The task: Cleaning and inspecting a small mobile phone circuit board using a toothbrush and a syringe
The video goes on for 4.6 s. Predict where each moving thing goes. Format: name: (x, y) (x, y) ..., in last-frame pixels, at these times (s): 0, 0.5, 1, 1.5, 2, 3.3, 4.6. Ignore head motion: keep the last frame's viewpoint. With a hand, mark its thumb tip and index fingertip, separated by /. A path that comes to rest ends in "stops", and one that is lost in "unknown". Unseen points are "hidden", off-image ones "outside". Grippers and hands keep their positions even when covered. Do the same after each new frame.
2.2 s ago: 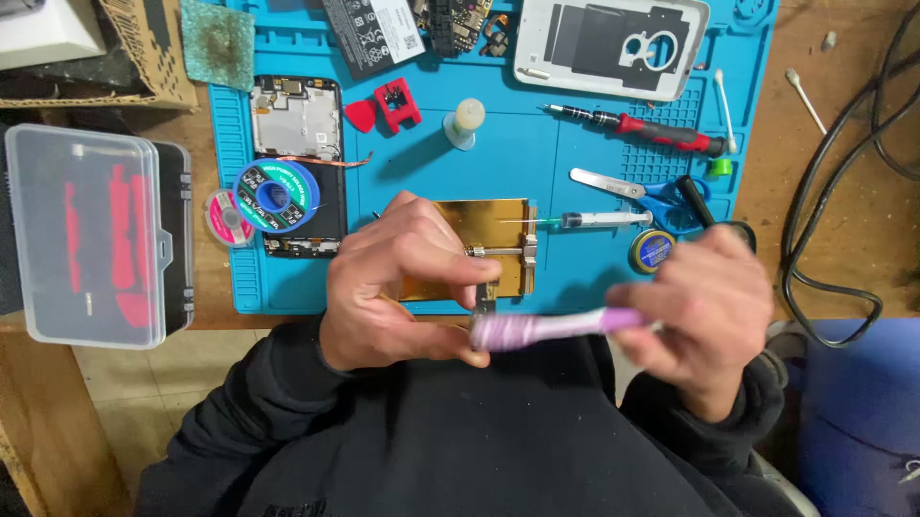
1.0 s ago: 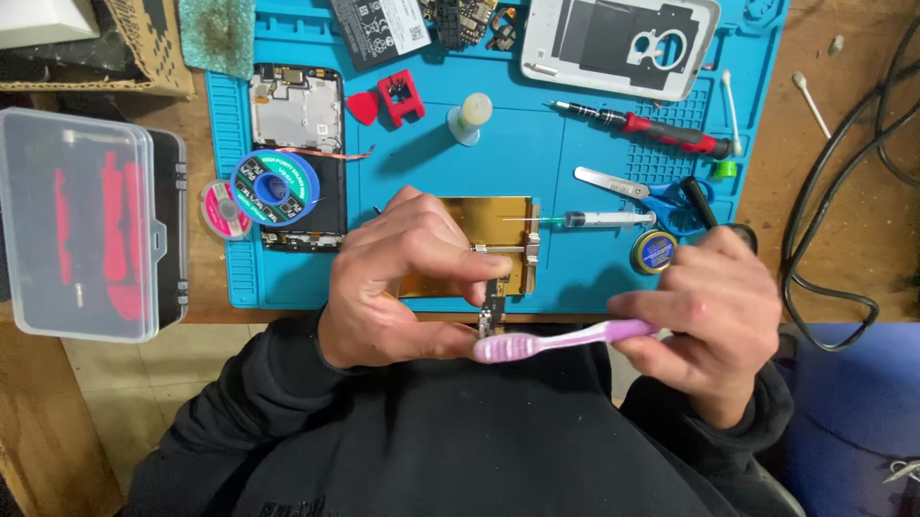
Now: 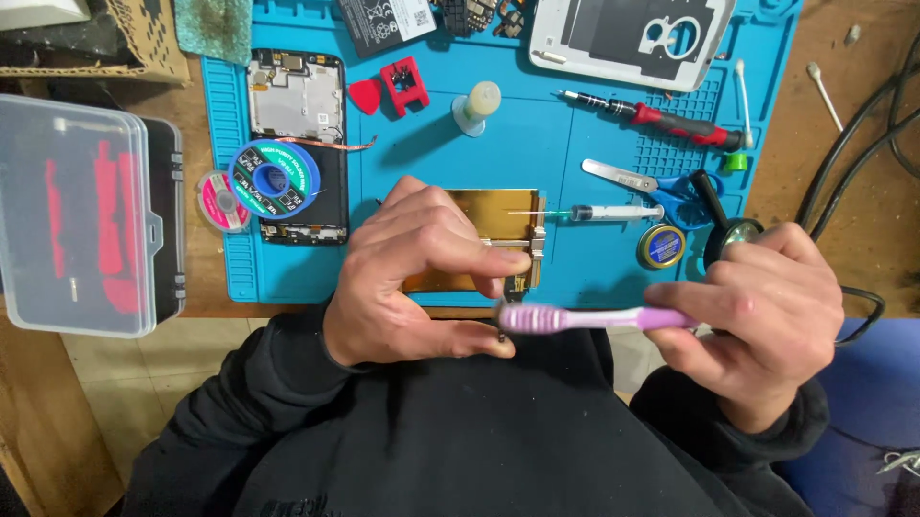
purple and white toothbrush: (634, 317) (631, 333) (665, 269) (675, 315) (669, 321) (654, 322) (611, 316)
small black circuit board: (509, 303) (510, 302) (490, 267) (505, 304) (531, 308) (529, 310) (519, 287)
left hand: (516, 353)/(515, 266) (520, 340)/(512, 260) (504, 292)/(481, 234) (524, 350)/(496, 258) (550, 361)/(524, 264) (544, 359)/(522, 264) (534, 335)/(511, 255)
right hand: (651, 329)/(652, 295) (649, 346)/(649, 307) (689, 282)/(679, 269) (702, 316)/(676, 293) (690, 326)/(664, 296) (668, 332)/(660, 295) (626, 328)/(615, 292)

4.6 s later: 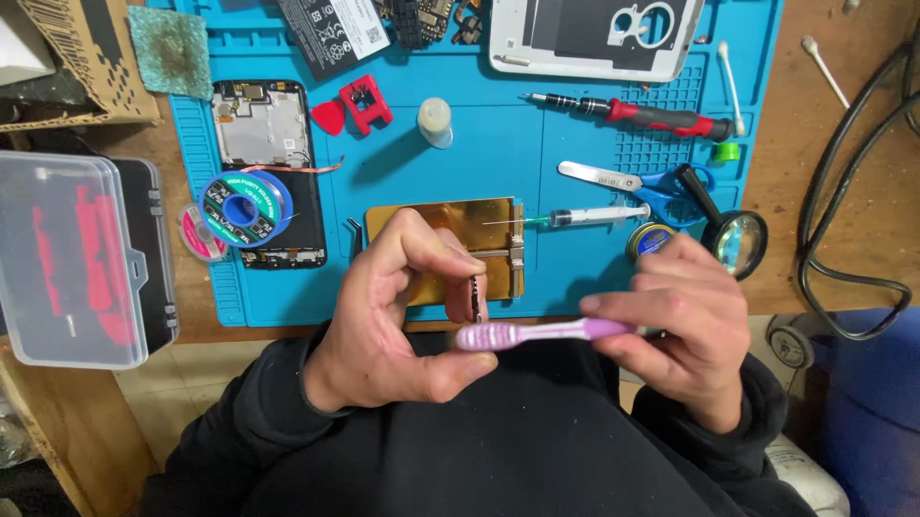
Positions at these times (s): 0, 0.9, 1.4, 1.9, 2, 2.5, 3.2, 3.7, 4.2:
purple and white toothbrush: (584, 329) (591, 313) (593, 313) (599, 312) (601, 310) (609, 314) (604, 307) (591, 304) (557, 312)
right hand: (598, 343)/(590, 303) (605, 328)/(597, 295) (604, 323)/(603, 293) (616, 322)/(611, 290) (615, 319)/(613, 289) (623, 318)/(619, 292) (615, 309)/(617, 287) (604, 315)/(601, 287) (576, 327)/(566, 311)

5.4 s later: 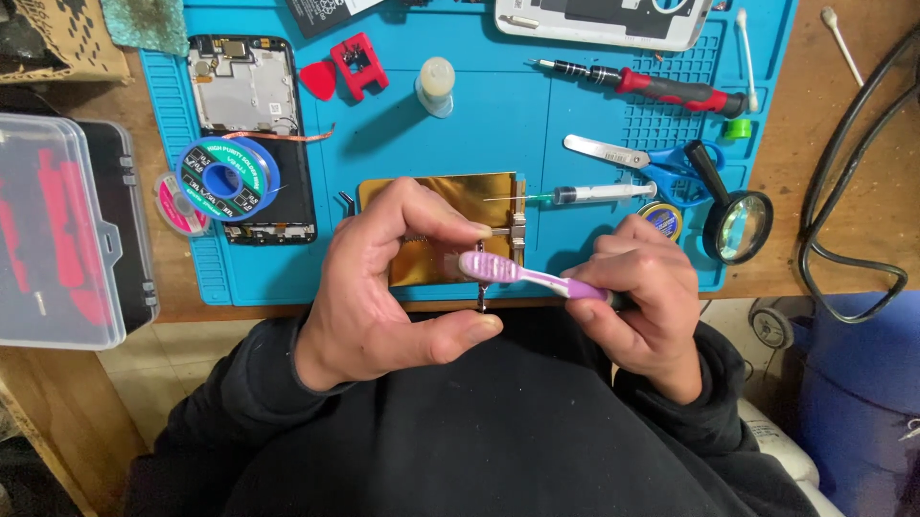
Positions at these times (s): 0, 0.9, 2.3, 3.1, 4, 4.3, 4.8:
purple and white toothbrush: (565, 287) (572, 288) (575, 282) (665, 259) (646, 271) (641, 267) (637, 267)
small black circuit board: (482, 280) (480, 285) (482, 280) (486, 316) (490, 330) stops
left hand: (492, 319)/(470, 239) (490, 326)/(471, 248) (489, 323)/(473, 245) (502, 360)/(487, 272) (503, 372)/(490, 284) (504, 375)/(489, 287) (502, 381)/(485, 290)
right hand: (575, 301)/(579, 282) (583, 300)/(585, 278) (584, 291)/(588, 281) (684, 272)/(647, 260) (657, 279)/(641, 264) (657, 275)/(639, 260) (647, 273)/(635, 261)

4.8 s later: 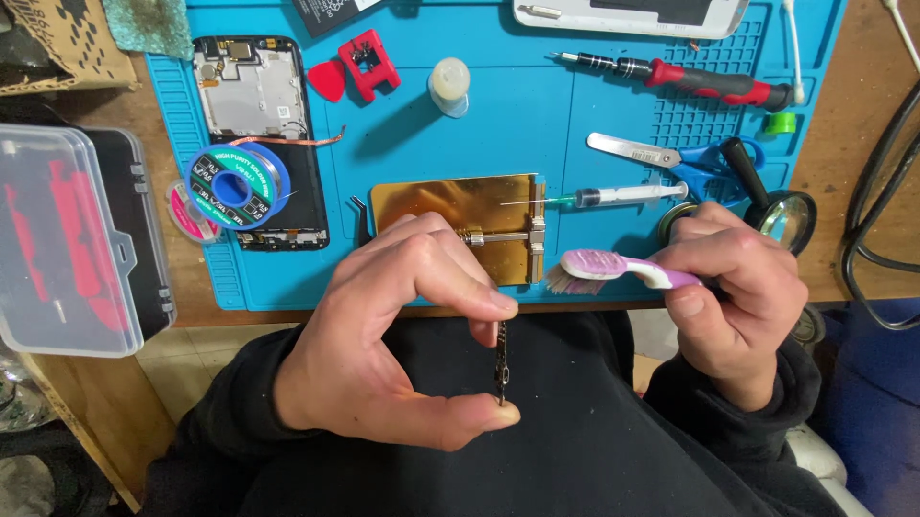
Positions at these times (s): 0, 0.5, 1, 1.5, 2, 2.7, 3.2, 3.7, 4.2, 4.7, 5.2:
purple and white toothbrush: (663, 277) (661, 281) (589, 332) (574, 341) (569, 336) (581, 316) (587, 323) (591, 325) (586, 307) stops
small black circuit board: (502, 362) (501, 353) (507, 342) (504, 338) (500, 333) (503, 319) (497, 314) (498, 309) (495, 304) stops
left hand: (516, 411)/(498, 313) (517, 397)/(499, 305) (523, 396)/(499, 288) (519, 391)/(497, 286) (520, 379)/(494, 283) (513, 363)/(494, 277) (506, 360)/(493, 281) (508, 354)/(491, 280) (505, 344)/(485, 269) (507, 348)/(495, 272) (507, 344)/(494, 267)
right hand: (674, 286)/(660, 270) (675, 293)/(659, 269) (593, 353)/(584, 323) (579, 365)/(568, 328) (572, 356)/(569, 320) (582, 332)/(581, 301) (592, 342)/(590, 314) (591, 339)/(591, 311) (585, 322)/(588, 296) (595, 334)/(585, 301) (595, 334)/(588, 304)

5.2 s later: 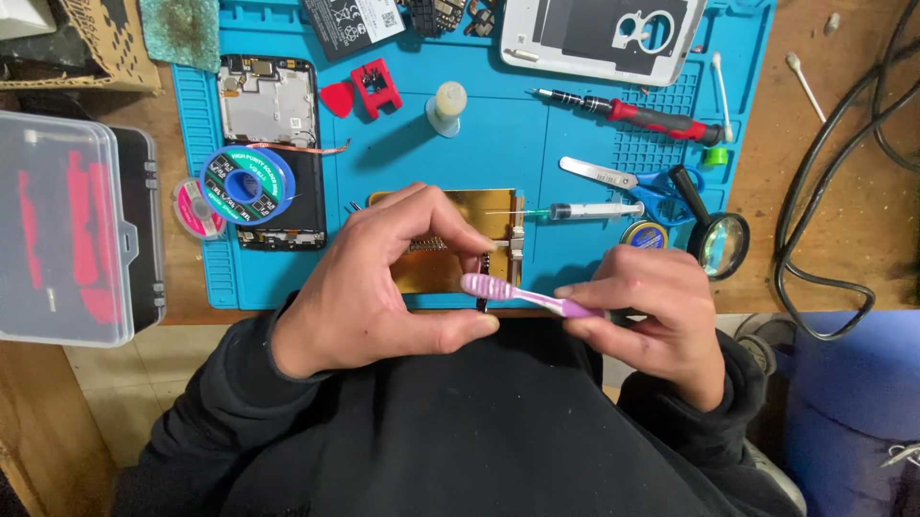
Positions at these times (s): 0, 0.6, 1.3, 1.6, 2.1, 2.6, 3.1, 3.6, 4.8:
purple and white toothbrush: (559, 306) (562, 291) (560, 288) (557, 296) (555, 286) (555, 293) (553, 285) (558, 281) (625, 245)
small black circuit board: (483, 283) (483, 282) (482, 278) (480, 274) (480, 269) (481, 268) (481, 269) (490, 271) (501, 321)
left hand: (492, 323)/(481, 256) (488, 319)/(480, 252) (490, 314)/(481, 245) (487, 311)/(474, 241) (488, 304)/(474, 238) (489, 305)/(475, 240) (489, 305)/(476, 237) (502, 309)/(487, 247) (517, 364)/(500, 281)
right hand: (568, 322)/(561, 298) (568, 307)/(566, 281) (558, 300)/(557, 271) (560, 312)/(555, 283) (557, 299)/(562, 273) (563, 309)/(553, 282) (555, 294)/(557, 270) (561, 278)/(557, 260) (614, 262)/(614, 252)

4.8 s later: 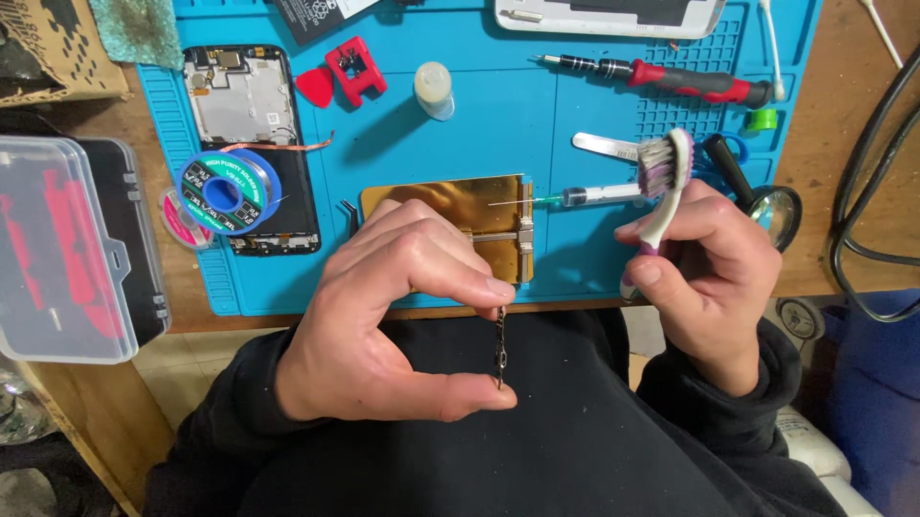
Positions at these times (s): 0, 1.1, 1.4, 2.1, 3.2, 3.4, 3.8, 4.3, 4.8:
purple and white toothbrush: (651, 237) (641, 235) (641, 235) (642, 226) (644, 226) (645, 220) (642, 218) (638, 215) (588, 213)
small black circuit board: (500, 346) (495, 338) (492, 339) (421, 282) (467, 346) (469, 350) (466, 343) (454, 337) (450, 302)
left hand: (520, 394)/(498, 302) (516, 386)/(496, 292) (512, 390)/(491, 292) (402, 352)/(442, 233) (461, 415)/(455, 293) (469, 418)/(455, 297) (481, 402)/(443, 291) (487, 383)/(414, 295) (455, 356)/(445, 246)
right hand: (637, 258)/(638, 243) (625, 257)/(626, 238) (625, 256)/(624, 235) (626, 252)/(631, 233) (627, 249)/(635, 233) (626, 248)/(640, 232) (621, 248)/(637, 220) (619, 245)/(648, 219) (586, 246)/(606, 211)

